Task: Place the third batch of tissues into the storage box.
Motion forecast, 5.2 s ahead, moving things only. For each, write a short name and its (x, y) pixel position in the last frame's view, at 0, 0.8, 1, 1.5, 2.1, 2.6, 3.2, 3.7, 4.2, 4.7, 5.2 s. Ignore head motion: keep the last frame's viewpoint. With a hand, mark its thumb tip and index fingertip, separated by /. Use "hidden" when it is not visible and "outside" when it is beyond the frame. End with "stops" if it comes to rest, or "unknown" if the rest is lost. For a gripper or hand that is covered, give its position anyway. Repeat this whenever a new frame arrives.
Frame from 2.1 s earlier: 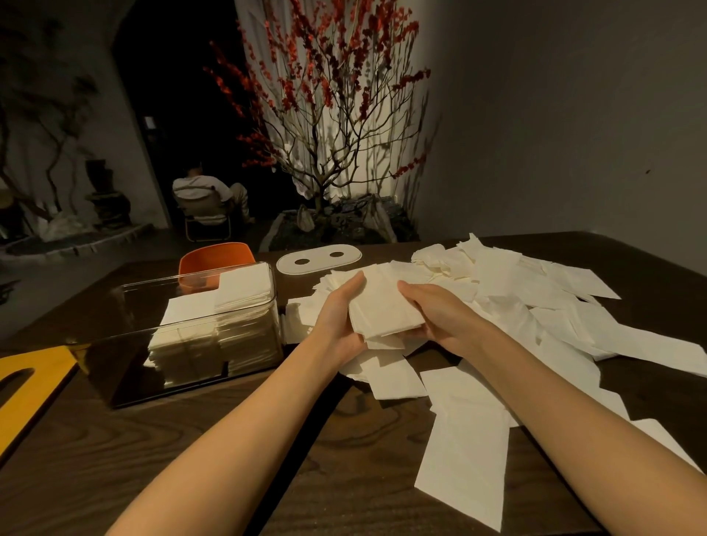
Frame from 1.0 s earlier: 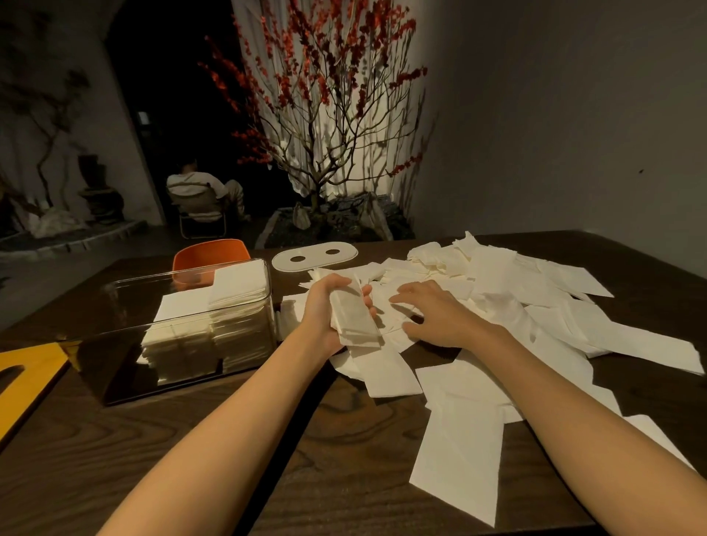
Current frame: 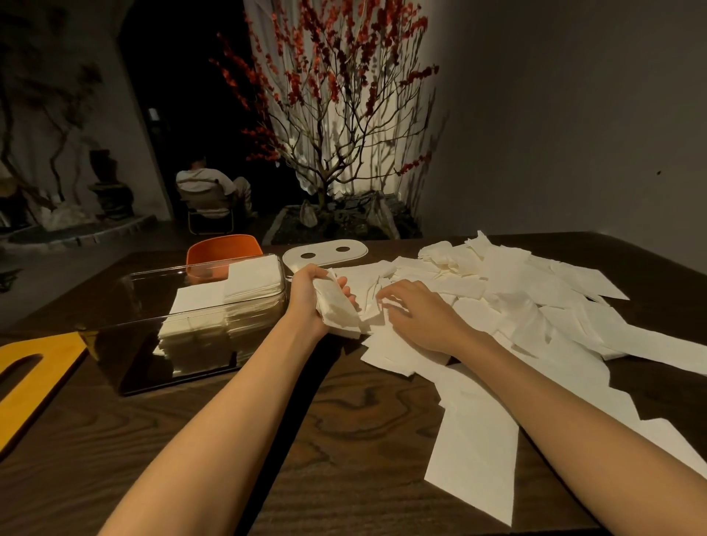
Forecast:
stack of white tissues: (337, 306) (344, 309) (347, 310) (340, 303) (367, 309) (369, 310) (371, 312) (370, 311) (360, 299) (366, 309) (352, 296)
small bunch of white tissues: (378, 296) (380, 295) (379, 296) (387, 276) (393, 282) (399, 283) (401, 283) (401, 284) (413, 284) (408, 278) (418, 280)
left hand: (334, 272)/(341, 275) (348, 282)/(360, 288) (351, 282)/(363, 287) (341, 270)/(355, 281) (369, 265)/(399, 269) (374, 273)/(398, 269) (382, 305)/(391, 278) (375, 309)/(383, 278) (363, 285)/(369, 276) (375, 294)/(377, 291) (351, 279)/(361, 269)
right hand: (386, 305)/(375, 289) (381, 283)/(396, 281) (365, 282)/(388, 275) (399, 263)/(410, 261) (397, 276)/(389, 270) (400, 284)/(399, 274) (403, 272)/(402, 270) (406, 272)/(406, 270) (419, 274)/(418, 275) (410, 273)/(416, 267) (429, 268)/(436, 256)

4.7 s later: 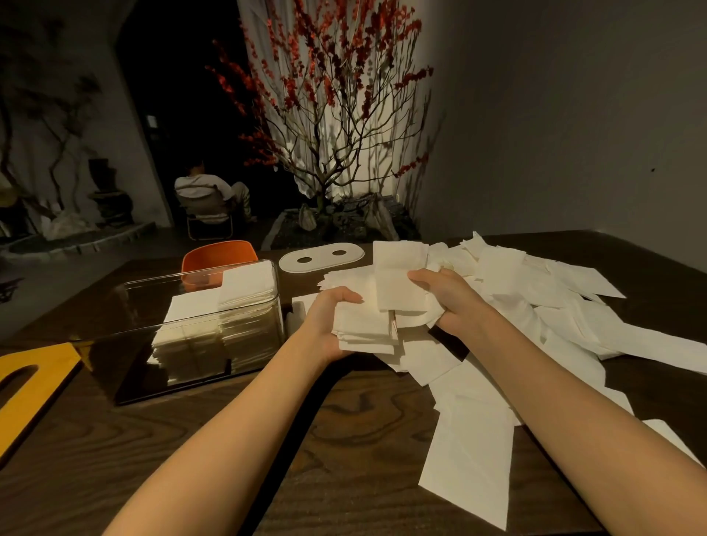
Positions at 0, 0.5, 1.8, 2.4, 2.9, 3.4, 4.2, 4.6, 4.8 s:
stack of white tissues: (361, 313) (347, 301) (363, 301) (366, 316) (375, 316) (378, 316) (352, 305) (383, 319) (385, 311)
small bunch of white tissues: (403, 281) (414, 283) (391, 299) (408, 267) (395, 291) (390, 293) (407, 287) (388, 287) hidden
left hand: (370, 298)/(373, 294) (346, 283)/(356, 273) (376, 275)/(383, 278) (359, 287)/(373, 280) (375, 294)/(381, 288) (353, 256)/(386, 270) (342, 267)/(352, 272) (380, 263)/(393, 280) (395, 286)/(398, 282)
right hand: (405, 276)/(412, 270) (424, 271)/(431, 258) (385, 278)/(378, 286) (416, 256)/(416, 252) (395, 290)/(395, 286) (390, 291)/(389, 287) (415, 279)/(416, 282) (394, 277)/(386, 276) (396, 271)/(385, 272)

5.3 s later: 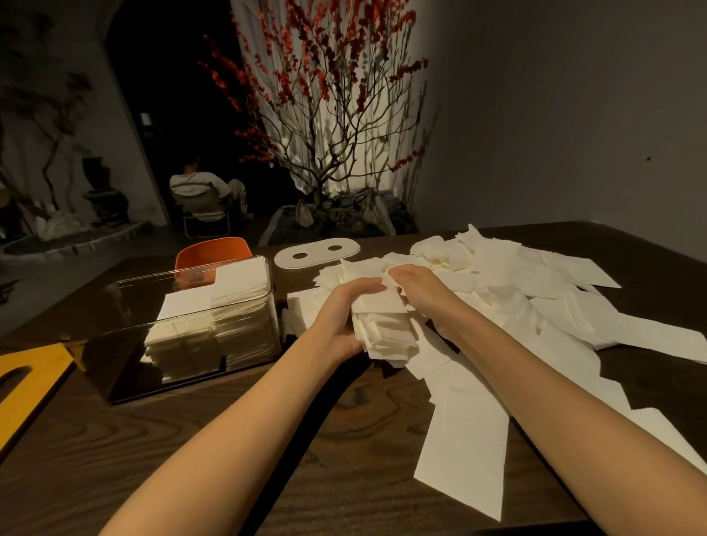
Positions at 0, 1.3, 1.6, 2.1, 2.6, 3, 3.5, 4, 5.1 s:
stack of white tissues: (381, 312) (385, 323) (409, 323) (442, 331) (470, 361) (453, 327) (456, 313) (455, 312) (445, 302)
loose bunch of white tissues: hidden hidden hidden hidden (529, 313) (529, 313) (520, 285) (523, 263) (480, 274)
left hand: (392, 287)/(396, 284) (391, 287)/(396, 288) (417, 287)/(419, 285) (461, 289)/(464, 295) (492, 310)/(488, 315) (447, 286)/(450, 295) (458, 267)/(454, 280) (449, 272)/(457, 281) (433, 244)/(450, 266)
right hand: (392, 267)/(381, 273) (413, 277)/(399, 274) (436, 271)/(424, 269) (507, 276)/(492, 273) (516, 299)/(510, 291) (495, 282)/(498, 271) (500, 278)/(508, 281) (534, 246)/(519, 245) (476, 268)/(472, 267)

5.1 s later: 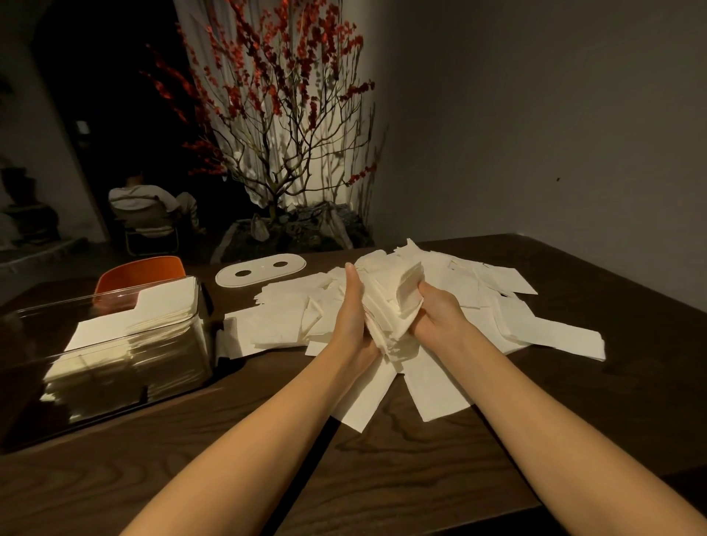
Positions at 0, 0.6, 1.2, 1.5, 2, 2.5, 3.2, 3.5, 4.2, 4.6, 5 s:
stack of white tissues: (381, 315) (378, 316) (381, 318) (385, 316) (384, 317) (382, 319) (384, 319) (363, 309) (285, 331) (291, 350) (285, 349)
loose bunch of white tissues: (400, 290) (407, 300) (408, 310) (410, 302) (401, 310) (401, 314) hidden hidden hidden hidden hidden
left hand: (363, 260)/(386, 280) (381, 302)/(376, 298) (385, 298)/(372, 291) (379, 287)/(380, 289) (350, 272)/(387, 291) (363, 289)/(374, 291) (378, 268)/(393, 281) (345, 279)/(361, 280) (275, 318)/(282, 312) (293, 370)/(259, 316) (289, 366)/(247, 307)
right hand: (409, 282)/(407, 280) (411, 263)/(404, 276) (398, 283)/(399, 279) (407, 273)/(408, 266) (388, 293)/(383, 287) (383, 302)/(382, 300) (382, 281)/(385, 258) (370, 274)/(364, 278) (300, 334)/(302, 326) (315, 327)/(303, 304) (312, 301)/(299, 295)

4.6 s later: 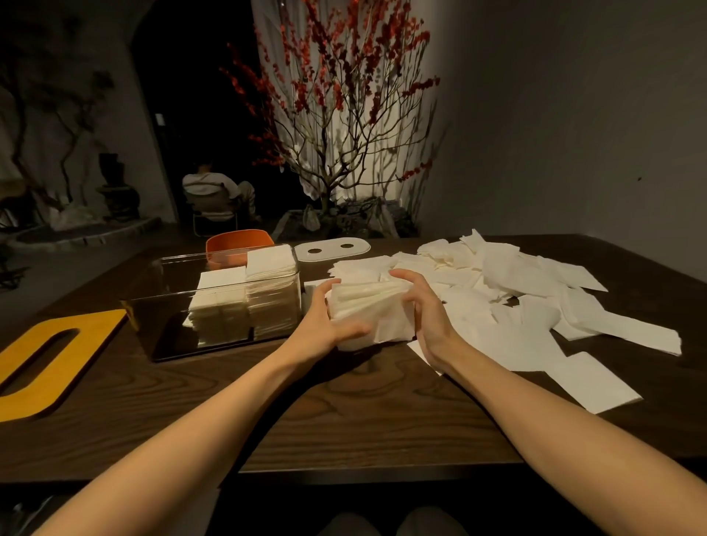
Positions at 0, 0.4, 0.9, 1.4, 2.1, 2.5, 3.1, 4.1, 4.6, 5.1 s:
left hand: (373, 328)/(342, 281) (370, 323)/(335, 272) (366, 323)/(321, 269) (376, 328)/(363, 290) (370, 335)/(351, 304) (370, 332)/(362, 312) (369, 328)/(353, 294) (363, 318)/(326, 270) (367, 321)/(364, 285) (362, 314)/(345, 268)
right hand: (396, 291)/(384, 273) (393, 270)/(380, 266) (383, 272)/(375, 274) (386, 283)/(374, 287) (386, 284)/(380, 287) (391, 297)/(381, 288) (393, 299)/(391, 297) (388, 272)/(377, 270) (385, 284)/(373, 279) (383, 276)/(377, 278)

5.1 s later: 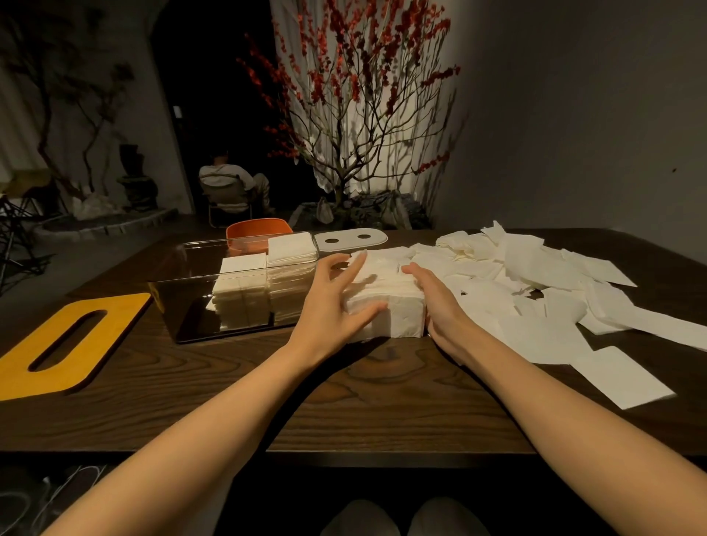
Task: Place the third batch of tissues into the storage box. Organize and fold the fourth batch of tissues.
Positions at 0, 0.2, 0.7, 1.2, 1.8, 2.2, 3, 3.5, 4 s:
stack of white tissues: (384, 305) (385, 304) (382, 302) (386, 302) (384, 304) (384, 303) (385, 310) (375, 293) (298, 252)
left hand: (384, 302)/(367, 256) (384, 301)/(362, 257) (387, 315)/(335, 261) (389, 310)/(373, 258) (388, 315)/(337, 259) (388, 319)/(349, 269) (387, 329)/(388, 287) (378, 283)/(370, 272) (294, 228)/(270, 244)
right hand: (405, 266)/(397, 268) (408, 272)/(395, 271) (399, 258)/(384, 265) (389, 317)/(399, 266) (397, 324)/(396, 286) (393, 327)/(396, 282) (390, 333)/(390, 288) (379, 265)/(381, 267) (308, 221)/(322, 238)

